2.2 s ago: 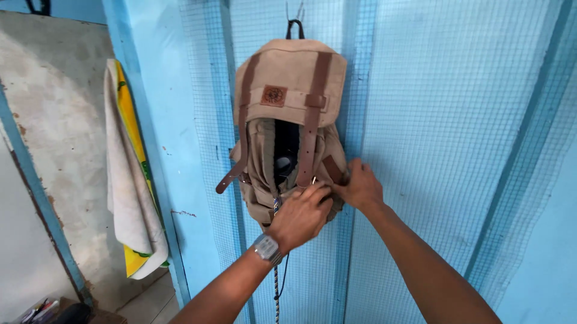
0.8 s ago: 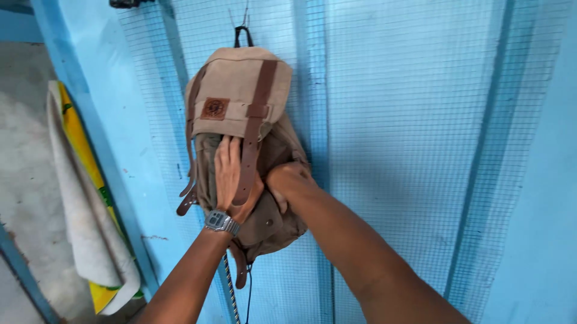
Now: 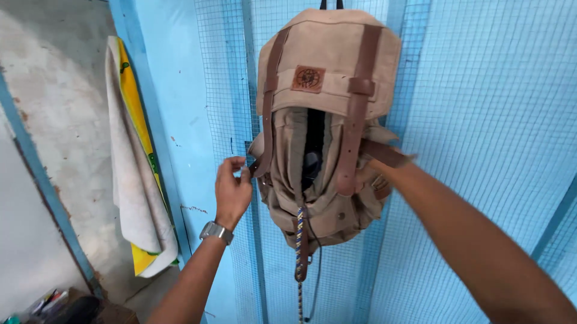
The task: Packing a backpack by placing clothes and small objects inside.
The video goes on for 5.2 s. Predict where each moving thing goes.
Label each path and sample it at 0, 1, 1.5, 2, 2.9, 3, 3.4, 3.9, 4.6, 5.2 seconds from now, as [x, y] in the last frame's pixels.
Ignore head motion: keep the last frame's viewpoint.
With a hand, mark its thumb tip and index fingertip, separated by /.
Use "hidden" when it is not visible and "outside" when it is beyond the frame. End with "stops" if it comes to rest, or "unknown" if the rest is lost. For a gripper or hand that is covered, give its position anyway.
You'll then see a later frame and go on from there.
tan canvas backpack: [323, 131] [365, 169] [363, 166] [363, 161] [348, 168] [340, 172] [335, 163] [350, 159] [352, 147] [352, 165]
left hand: [243, 167]/[241, 162] [286, 199]/[278, 187] [297, 208]/[286, 191] [296, 208]/[283, 189] [291, 212]/[288, 186] [290, 209]/[282, 180] [332, 231]/[343, 197] [336, 207]/[334, 193] [331, 235]/[341, 219] [331, 213]/[342, 210]
right hand: [385, 153]/[383, 144] [314, 173]/[321, 174] [272, 180]/[307, 179] [273, 199]/[301, 188] [283, 176]/[303, 166] [288, 164]/[303, 159] [365, 184]/[370, 173] [356, 224]/[369, 205] [368, 248]/[364, 238] [326, 275]/[347, 263]

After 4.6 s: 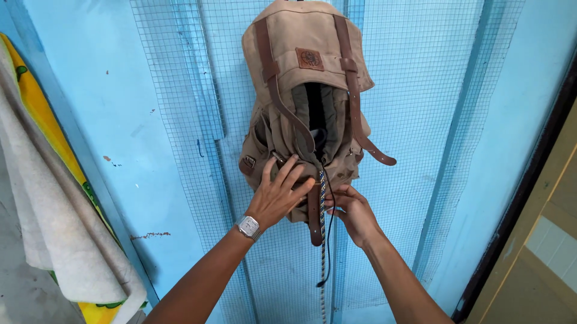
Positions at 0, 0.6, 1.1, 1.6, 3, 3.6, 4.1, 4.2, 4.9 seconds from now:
tan canvas backpack: [305, 112] [310, 128] [313, 130] [305, 125] [306, 115] [283, 66] [275, 73] [276, 75] [275, 60]
left hand: [303, 199]/[311, 180] [302, 176]/[312, 169] [301, 190]/[311, 181] [295, 206]/[300, 170] [286, 60]/[264, 52] outside outside outside outside
right hand: [337, 198]/[331, 192] [309, 235]/[322, 218] [301, 243]/[315, 232] [303, 243]/[310, 224] outside outside outside outside outside

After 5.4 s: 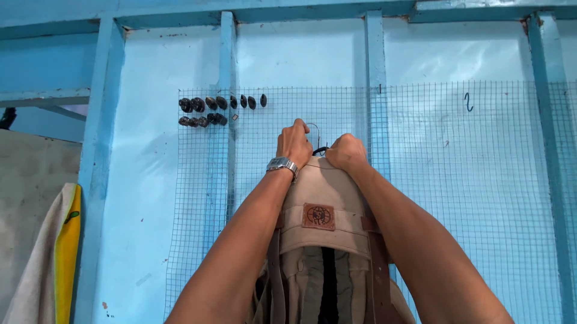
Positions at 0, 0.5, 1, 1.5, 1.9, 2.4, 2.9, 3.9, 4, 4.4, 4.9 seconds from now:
tan canvas backpack: [325, 248] [328, 239] [334, 242] [330, 249] [332, 252] [330, 253] [319, 245] [312, 211] [307, 221] [297, 230] [297, 229]
left hand: [305, 141]/[305, 130] [307, 142]/[308, 138] [307, 144]/[317, 141] [315, 152]/[310, 142] [313, 162]/[310, 158] [315, 169]/[312, 165] [319, 156]/[317, 160] [320, 136]/[312, 150] [318, 140]/[308, 155] [310, 149]/[283, 161] [309, 141]/[302, 155]
right hand: [331, 153]/[332, 151] [332, 142]/[342, 144] [323, 140]/[339, 148] [324, 151]/[336, 148] [323, 158]/[336, 156] [328, 155]/[337, 153] [320, 154]/[328, 155] [318, 137]/[326, 145] [313, 143]/[329, 143] [305, 145]/[317, 146] [305, 149]/[316, 150]

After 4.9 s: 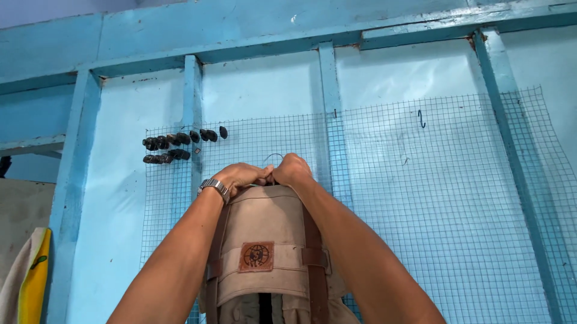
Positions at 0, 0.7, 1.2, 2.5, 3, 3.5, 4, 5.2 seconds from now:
tan canvas backpack: [268, 263] [271, 261] [273, 264] outside hidden hidden hidden hidden
left hand: [274, 168]/[269, 183] [273, 158]/[271, 170] [272, 168]/[270, 168] outside unknown
right hand: [269, 176]/[282, 176] [272, 165]/[279, 168] [276, 163]/[282, 163] outside outside unknown

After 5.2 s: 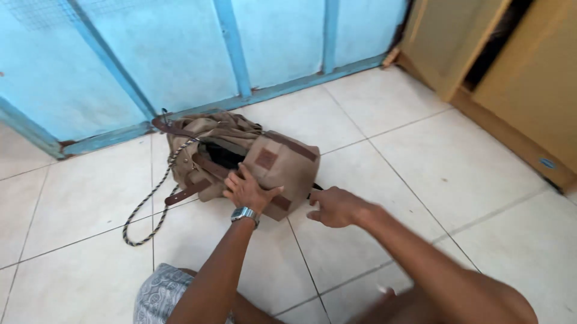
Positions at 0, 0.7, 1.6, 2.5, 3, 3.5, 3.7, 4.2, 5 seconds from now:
tan canvas backpack: [243, 164] [243, 159] [239, 172] [222, 164] [230, 168] [225, 172] [221, 173] [224, 165] [219, 164]
left hand: [280, 191]/[236, 165] [330, 246]/[337, 225] [193, 182]/[175, 139] [176, 180]/[154, 134] [168, 168]/[154, 130] [158, 168]/[143, 132] [161, 172]/[146, 133] [143, 159]/[145, 125] [152, 159]/[149, 125]
right hand: [312, 220]/[317, 207] [259, 174]/[260, 162] [273, 144]/[258, 123] [248, 153]/[239, 118] [211, 178]/[204, 168] [240, 188]/[240, 186] [248, 181]/[241, 185] [245, 140]/[245, 112] [213, 115]/[215, 116]

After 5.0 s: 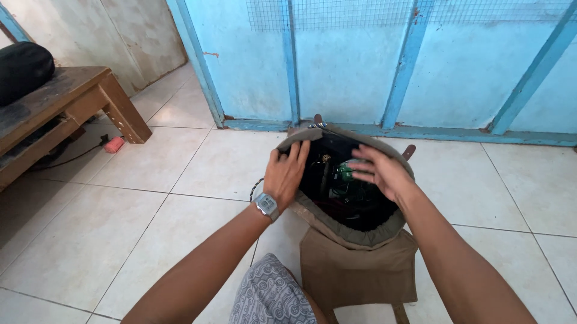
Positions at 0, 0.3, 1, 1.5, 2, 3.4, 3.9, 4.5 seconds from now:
tan canvas backpack: [347, 193] [348, 190] [358, 193] [361, 187] [356, 189] [340, 187] [343, 187] [346, 190]
black USB cable: hidden hidden [307, 134] [313, 135] [313, 154] [328, 157] [346, 168] [346, 189]
left hand: [291, 165]/[304, 135] [316, 190]/[321, 177] [314, 147]/[322, 132] [315, 155]/[319, 130] [308, 163]/[314, 137] [294, 150]/[297, 136] [288, 160]/[297, 141] [290, 165]/[297, 146]
right hand: [364, 146]/[360, 145] [369, 115]/[359, 118] [345, 173]/[347, 158] [339, 166]/[342, 155] [338, 180]/[343, 166] [339, 197]/[343, 206] [372, 160]/[359, 167] [360, 194]/[364, 198]

